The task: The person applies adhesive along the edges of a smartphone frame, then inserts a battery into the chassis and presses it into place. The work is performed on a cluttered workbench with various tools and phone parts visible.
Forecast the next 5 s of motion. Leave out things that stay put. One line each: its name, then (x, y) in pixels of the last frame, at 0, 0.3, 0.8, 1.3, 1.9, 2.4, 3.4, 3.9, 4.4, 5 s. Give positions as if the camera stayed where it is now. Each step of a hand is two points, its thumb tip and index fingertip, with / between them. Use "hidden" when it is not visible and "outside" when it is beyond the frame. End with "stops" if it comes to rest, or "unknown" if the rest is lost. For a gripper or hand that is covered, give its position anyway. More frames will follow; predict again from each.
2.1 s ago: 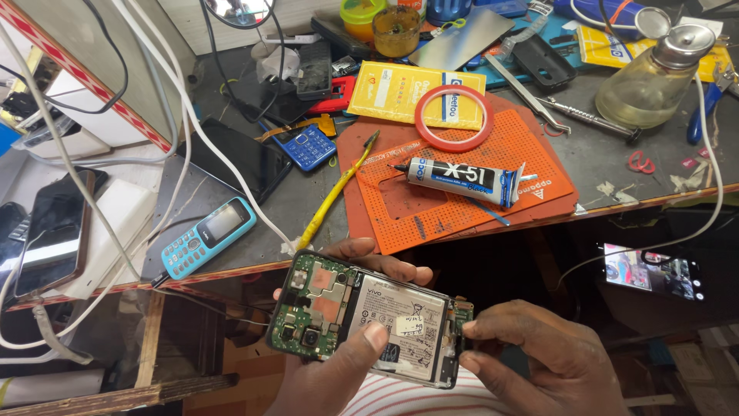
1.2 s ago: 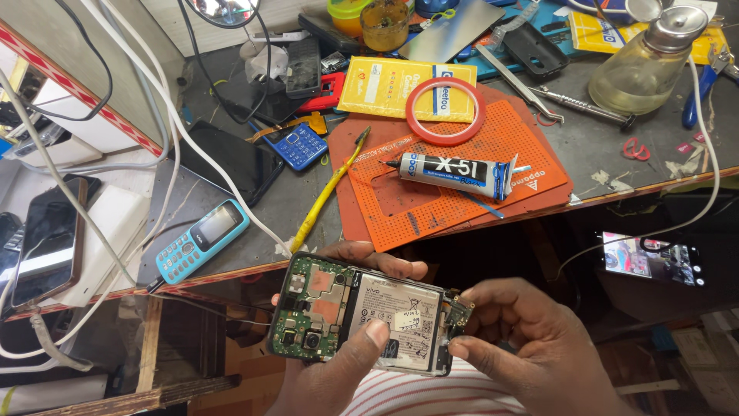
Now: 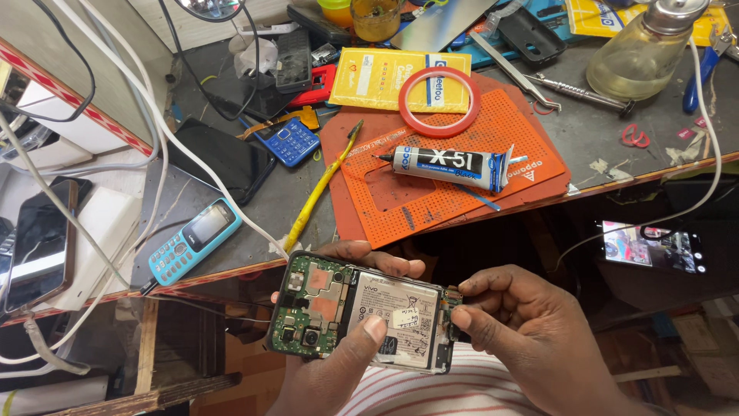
opened smartphone with exposed battery: (360, 314) (360, 313) (357, 312) (360, 311) (363, 313) (361, 307) (364, 318) (366, 319) (373, 325) (369, 319)
left hand: (376, 318)/(363, 251) (376, 315)/(362, 250) (374, 315)/(358, 250) (378, 317)/(364, 254) (378, 315)/(367, 258) (366, 313)/(368, 245) (381, 316)/(359, 262) (385, 316)/(365, 262) (407, 323)/(374, 265) (394, 308)/(364, 261)
right hand: (462, 314)/(465, 295) (462, 320)/(465, 300) (458, 347)/(459, 298) (455, 352)/(453, 300) (453, 343)/(464, 307) (448, 332)/(442, 307) (446, 320)/(450, 301) (449, 310)/(433, 304) (447, 311)/(432, 301) (449, 320)/(430, 290)

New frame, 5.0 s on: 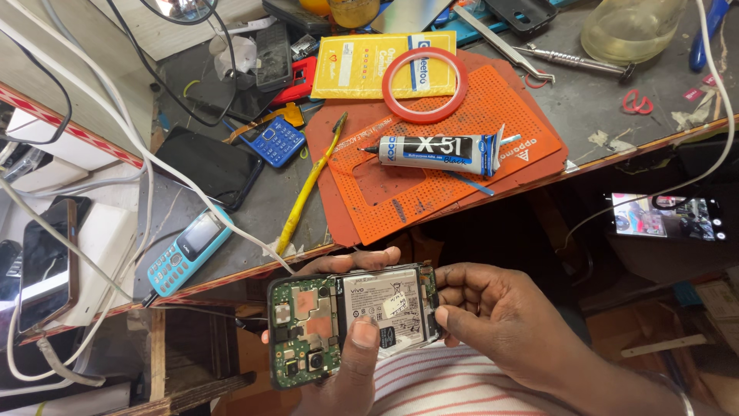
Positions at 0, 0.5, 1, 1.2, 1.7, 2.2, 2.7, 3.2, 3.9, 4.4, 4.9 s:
opened smartphone with exposed battery: (353, 321) (359, 323) (355, 328) (354, 325) (354, 287) (367, 236) (371, 240) (370, 241) (384, 242) (380, 237) (371, 240)
left hand: (371, 312)/(341, 265) (383, 316)/(348, 265) (367, 322)/(345, 267) (359, 322)/(347, 266) (274, 263)/(348, 222) (405, 322)/(387, 255) (413, 331)/(396, 262) (412, 329)/(394, 260) (414, 334)/(401, 266) (415, 326)/(399, 260) (427, 326)/(397, 260)
right hand: (439, 315)/(419, 284) (439, 310)/(425, 287) (447, 311)/(435, 308) (443, 315)/(433, 311) (442, 313)/(427, 303) (469, 295)/(439, 272) (460, 296)/(439, 278) (462, 307)/(452, 282) (475, 304)/(464, 285) (468, 305)/(457, 287) (467, 292)/(459, 262)

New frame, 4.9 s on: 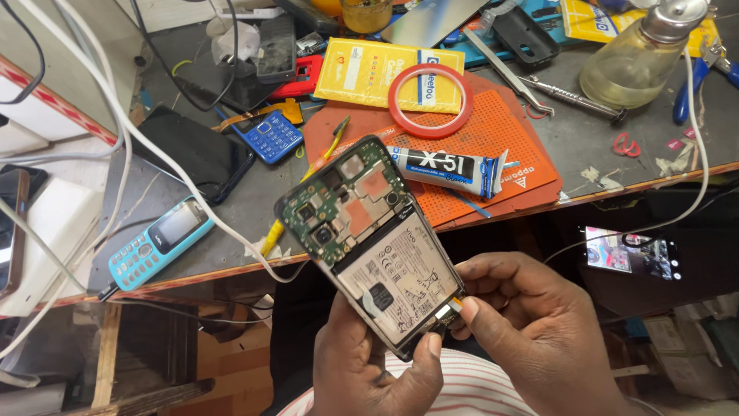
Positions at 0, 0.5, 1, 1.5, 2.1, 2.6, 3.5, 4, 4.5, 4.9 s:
opened smartphone with exposed battery: (374, 247) (370, 259) (391, 286) (422, 300) (447, 320) (438, 325) (431, 331) (433, 333) stops
left hand: (428, 342)/(400, 271) (435, 334)/(400, 268) (315, 307)/(358, 257) (392, 335)/(405, 305) (426, 340)/(437, 338) (401, 303)/(375, 254) (375, 285)/(368, 273) (381, 287)/(375, 277) (378, 290)/(373, 283) (372, 297)/(375, 274)
right hand: (468, 310)/(460, 278) (468, 302)/(452, 279) (490, 277)/(470, 245) (464, 294)/(446, 258) (457, 292)/(445, 274) (470, 302)/(426, 271) (437, 358)/(441, 295) (432, 366)/(434, 300) (431, 373)/(433, 302) (441, 375)/(433, 313)

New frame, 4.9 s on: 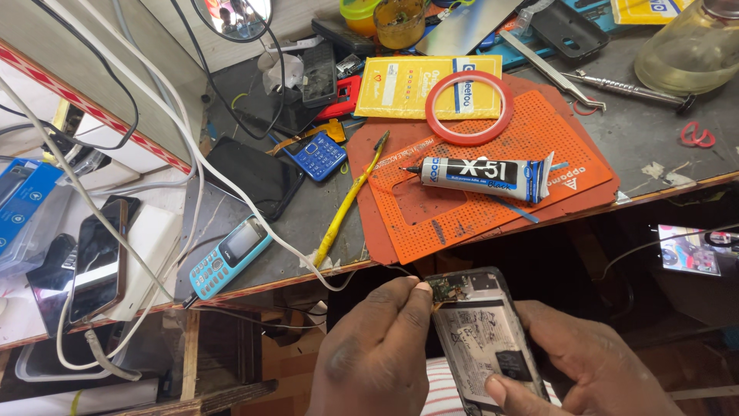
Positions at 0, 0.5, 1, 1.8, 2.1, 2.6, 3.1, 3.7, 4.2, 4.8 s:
opened smartphone with exposed battery: (485, 344) (510, 345) (515, 351) (521, 358) (508, 343) (501, 332) (492, 337) stops
left hand: (419, 305)/(421, 283) (409, 358)/(420, 322) (418, 377)/(417, 331) (416, 366)/(429, 355) (416, 330)/(411, 277) (449, 306)/(443, 268) (436, 287)/(437, 270) (434, 290)/(436, 271) stops
right hand: (495, 384)/(484, 321) (532, 370)/(492, 316) (556, 376)/(497, 321) (563, 376)/(485, 331) (526, 375)/(484, 308) (509, 348)/(492, 298) (504, 353)/(485, 306) (497, 362)/(481, 316) stops

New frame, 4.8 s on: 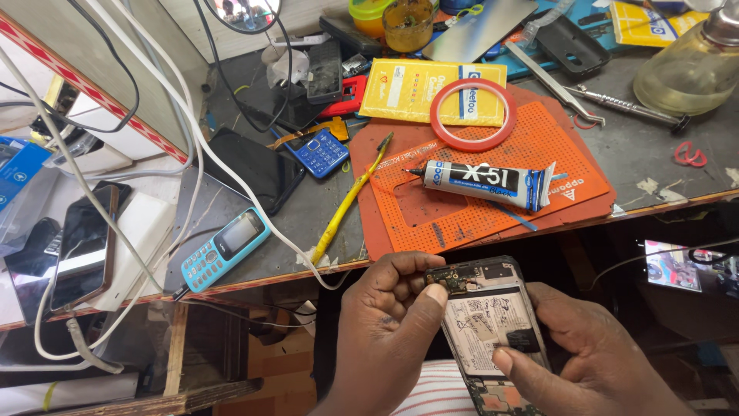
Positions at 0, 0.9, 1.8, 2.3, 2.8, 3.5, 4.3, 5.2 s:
opened smartphone with exposed battery: (490, 339) (488, 319) (492, 327) (494, 326) (485, 327) (490, 323) (492, 323) (461, 283)
left hand: (438, 291)/(440, 267) (468, 318)/(466, 280) (479, 334)/(474, 291) (481, 329)/(472, 291) (472, 327)/(464, 286) (474, 327)/(467, 288) (475, 325)/(467, 289) (388, 293)/(387, 249)
right hand: (499, 356)/(484, 313) (524, 300)/(498, 256) (509, 291)/(501, 269) (503, 298)/(495, 259) (499, 295)/(495, 261) (505, 288)/(496, 257) (493, 289)/(493, 252) (528, 294)/(511, 237)

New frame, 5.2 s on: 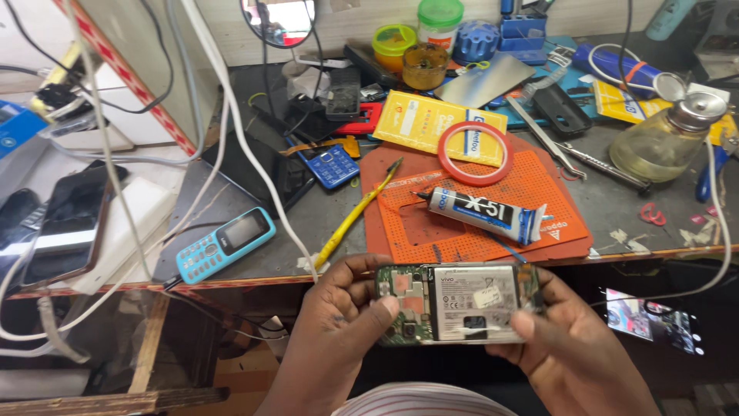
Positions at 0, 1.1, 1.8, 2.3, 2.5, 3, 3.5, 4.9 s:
opened smartphone with exposed battery: (457, 304) (451, 330) (453, 332) (408, 243) (396, 207) (438, 194) (447, 203) (469, 183)
X-51 adhesive tube: (484, 213) (484, 213) (484, 213) (484, 213) (478, 206) (527, 131) stops
left hand: (394, 304)/(392, 264) (456, 362)/(457, 296) (452, 358)/(463, 313) (404, 256)/(386, 193) (390, 209)/(365, 160) (438, 189)/(415, 141) (442, 199)/(428, 153) (454, 210)/(435, 179)
right hand: (517, 319)/(500, 270) (475, 316)/(462, 301) (485, 315)/(469, 302) (498, 248)/(529, 179) (470, 230)/(478, 182) (516, 148)/(543, 116) (466, 202)/(464, 160) (501, 185)/(502, 146)

